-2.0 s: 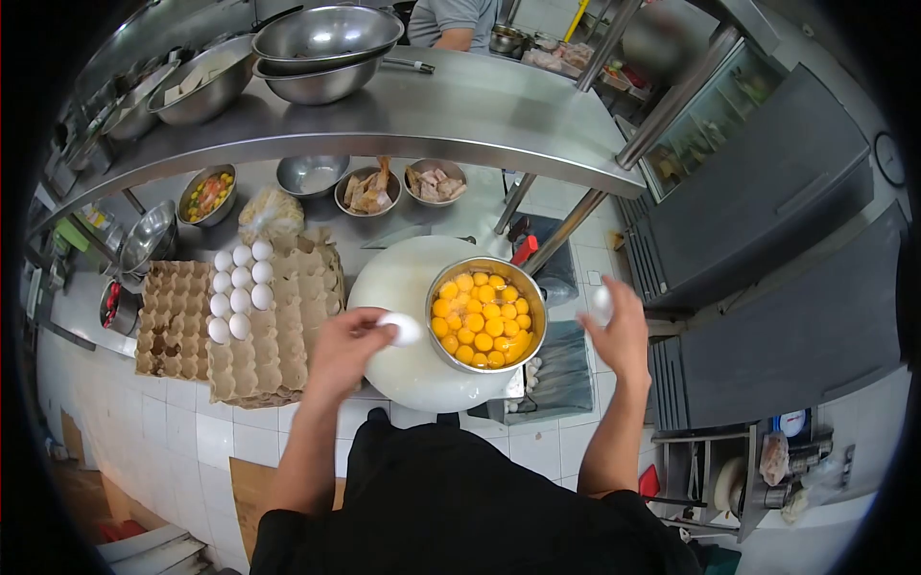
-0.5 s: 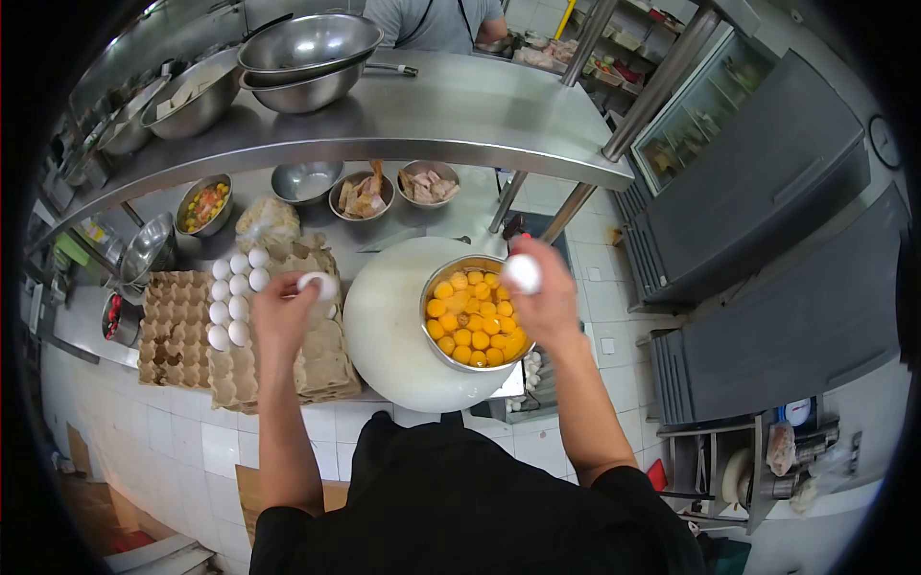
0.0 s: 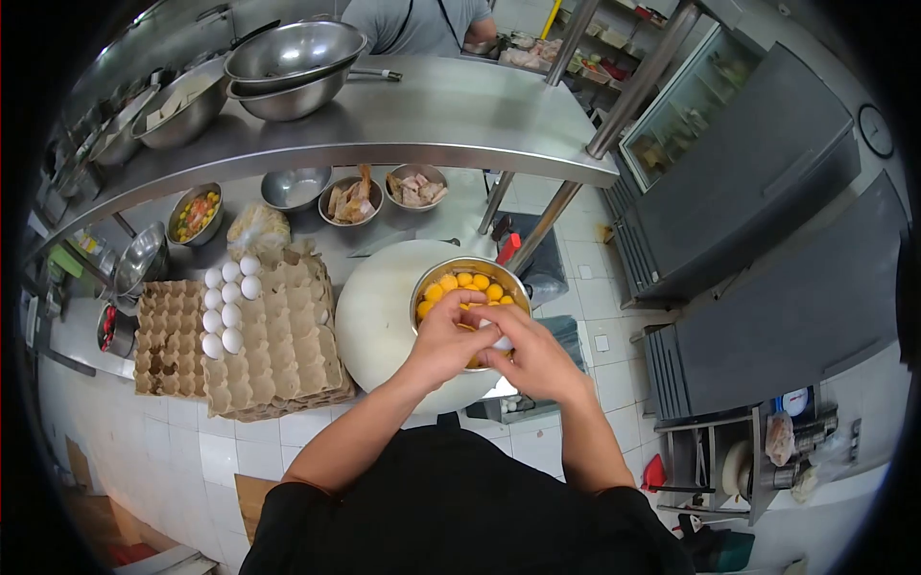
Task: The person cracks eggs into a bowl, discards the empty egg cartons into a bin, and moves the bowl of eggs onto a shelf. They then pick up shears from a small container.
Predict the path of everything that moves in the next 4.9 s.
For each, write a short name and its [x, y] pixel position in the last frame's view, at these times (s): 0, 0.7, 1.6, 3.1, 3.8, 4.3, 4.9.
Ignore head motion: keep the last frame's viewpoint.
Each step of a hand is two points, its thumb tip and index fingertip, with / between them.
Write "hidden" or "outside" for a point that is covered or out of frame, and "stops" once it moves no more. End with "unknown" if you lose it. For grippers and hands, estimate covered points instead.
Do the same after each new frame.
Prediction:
white egg: [497, 338] [531, 268] hidden hidden hidden hidden hidden
white egg: [250, 287] hidden [478, 312] [529, 271] hidden hidden hidden
white egg: [250, 264] [250, 264] [250, 264] [360, 265] [575, 240] [539, 260] [474, 275]
white egg: [232, 341] [232, 341] [232, 341] [232, 341] [232, 341] [226, 334] [364, 308]
left hand: [494, 323]/[483, 295] [260, 277]/[244, 272] [479, 301]/[471, 281] [365, 268]/[355, 249] [383, 306]/[350, 274] [234, 333]/[219, 338] [363, 300]/[355, 297]
right hand: [482, 351]/[489, 294] [541, 250]/[524, 247] [563, 314]/[587, 284] [513, 267]/[533, 235] [575, 228]/[573, 218] [539, 248]/[536, 236] [459, 278]/[472, 245]

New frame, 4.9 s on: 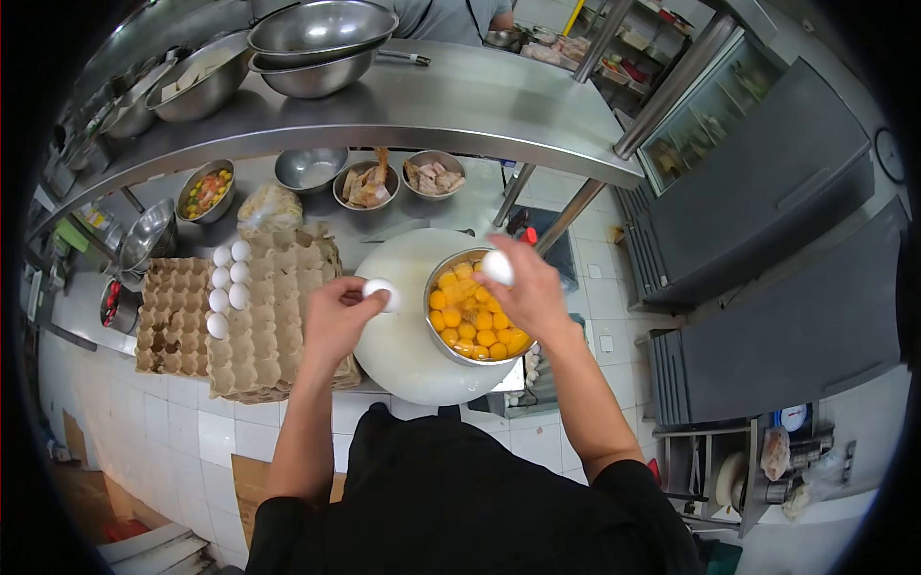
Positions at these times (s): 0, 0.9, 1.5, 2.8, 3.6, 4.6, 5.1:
white egg: [380, 295] [577, 236] [488, 279] hidden hidden hidden hidden
white egg: [217, 325] [217, 325] [212, 315] [580, 236] [469, 283] hidden hidden
white egg: [239, 295] [239, 295] [239, 295] [239, 290] [368, 282] [592, 242] [528, 273]
left hand: [378, 287]/[369, 283] [287, 283]/[247, 261] [220, 309]/[202, 304] [248, 291]/[227, 290] [376, 283]/[359, 274] [327, 264]/[292, 232] [224, 291]/[208, 284]
right hand: [479, 270]/[494, 237] [584, 220]/[581, 214] [472, 278]/[481, 270] [585, 221]/[575, 214] [453, 295]/[470, 275] [596, 226]/[597, 217] [511, 275]/[508, 260]

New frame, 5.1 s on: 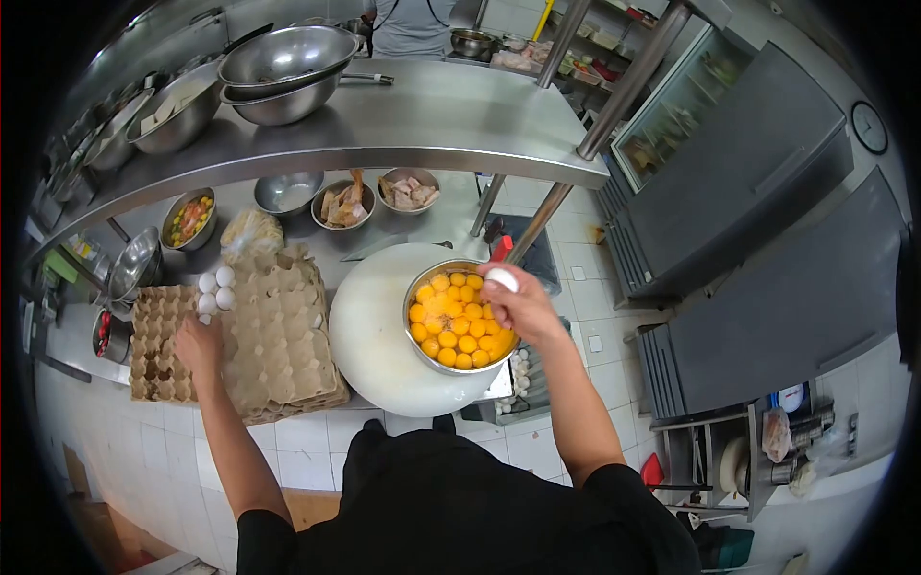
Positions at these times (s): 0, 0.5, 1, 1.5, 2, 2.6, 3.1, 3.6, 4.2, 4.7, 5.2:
white egg: [501, 280] [585, 274] hidden hidden hidden hidden hidden hidden hidden hidden hidden
white egg: [204, 319] [322, 297] [486, 302] [559, 242] [453, 292] hidden hidden hidden hidden hidden hidden
white egg: [224, 298] [224, 298] [224, 298] [255, 294] [294, 289] [468, 329] [542, 244] [480, 283] hidden hidden hidden
white egg: [206, 303] [206, 303] [206, 303] [206, 303] [206, 303] [206, 303] [206, 301] [206, 300] [375, 307] [449, 291] [516, 277]
left hand: [212, 317]/[195, 310] [318, 291]/[315, 280] [456, 316]/[435, 284] [233, 288]/[218, 292] [294, 286]/[284, 286] [469, 323]/[457, 301] [245, 285]/[218, 269] [215, 297]/[200, 295] [378, 306]/[358, 279] [281, 276]/[265, 247] [220, 283]/[225, 263]
right hand: [485, 283]/[482, 269] [556, 265]/[589, 244] [481, 307]/[488, 275] [570, 228]/[564, 219] [444, 297]/[459, 278] [537, 316]/[565, 274] [548, 224]/[542, 218] [464, 285]/[472, 271] [543, 308]/[567, 271] [582, 217]/[577, 216] [496, 282]/[497, 265]

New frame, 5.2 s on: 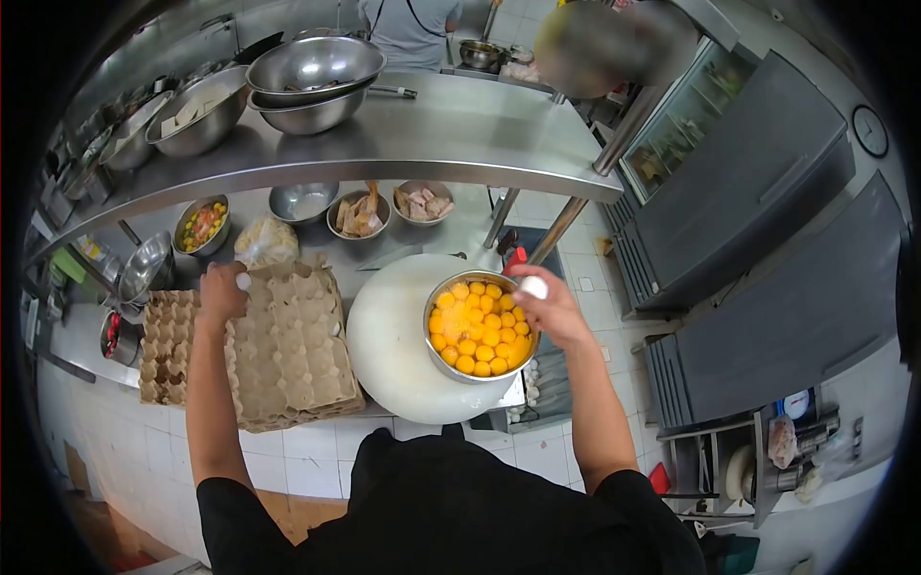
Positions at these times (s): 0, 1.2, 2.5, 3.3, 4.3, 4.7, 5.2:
white egg: hidden [572, 251] [610, 287] hidden hidden hidden hidden
white egg: [243, 282] [243, 282] [431, 312] [567, 255] [629, 239] hidden hidden
left hand: [237, 289]/[242, 270] [390, 279]/[366, 249] [425, 310]/[424, 295] [437, 382]/[426, 364] [353, 553]/[350, 548] [346, 566]/[346, 566] [324, 525]/[322, 525]
right hand: [515, 292]/[515, 276] [576, 240]/[577, 227] [592, 288]/[615, 262] [577, 242]/[568, 234] [599, 238]/[620, 220] [539, 363]/[540, 359] [511, 355]/[504, 355]

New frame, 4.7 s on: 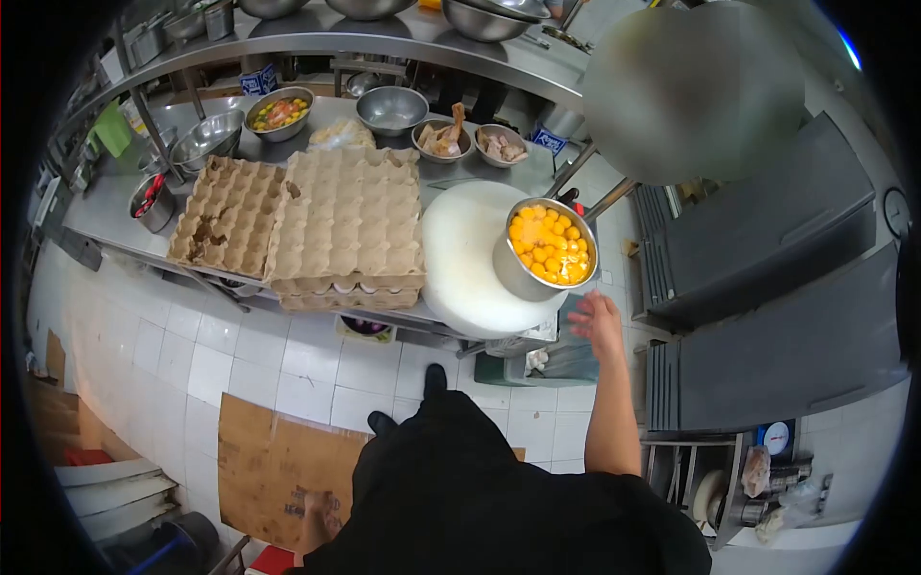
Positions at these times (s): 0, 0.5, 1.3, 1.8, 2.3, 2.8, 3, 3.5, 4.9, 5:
steel bowl of cracked eggs: [547, 249] [544, 249] [529, 248] [332, 209] [142, 205] [98, 174] [107, 150] [150, 110] [190, 114] [190, 114]
left hand: [331, 484]/[331, 485] [322, 432]/[318, 434] [284, 365]/[279, 366] [215, 412]/[216, 417] [169, 402]/[173, 408] [146, 396]/[151, 403] [137, 366]/[141, 370] [105, 315]/[106, 317] [119, 296]/[121, 298] [122, 295]/[123, 297]
right hand: [592, 288]/[588, 291] [570, 275]/[562, 276] [561, 280]/[554, 277] [351, 241]/[362, 230] [150, 199]/[154, 197] [106, 167]/[109, 168] [114, 147]/[117, 148] [158, 97]/[161, 98] [126, 148]/[133, 145] [130, 157]/[137, 153]

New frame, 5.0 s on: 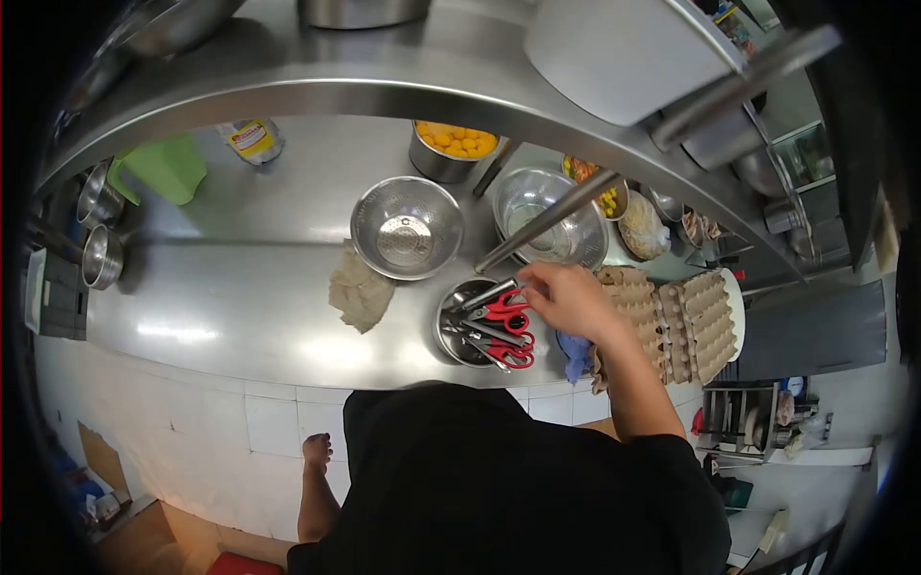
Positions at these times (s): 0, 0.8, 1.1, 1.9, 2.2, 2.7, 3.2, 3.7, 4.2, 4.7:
red-handled kitchen shears: [499, 349] [496, 319] [515, 305] [507, 337] stops
left hand: [327, 431]/[330, 432] [390, 462]/[390, 466] [385, 440]/[381, 441] [387, 436]/[379, 436] [393, 455]/[391, 457] [403, 450]/[402, 457] [403, 442]/[400, 449] [394, 307]/[362, 294] [439, 100]/[460, 40] [450, 92]/[461, 37]
right hand: [524, 289]/[521, 275] [524, 339]/[517, 331] [499, 329]/[496, 325] [635, 253]/[626, 251] [627, 187]/[629, 181] [613, 186]/[616, 179] [611, 186]/[615, 178] [607, 190]/[609, 187] [612, 186]/[618, 176] [610, 184]/[615, 173]

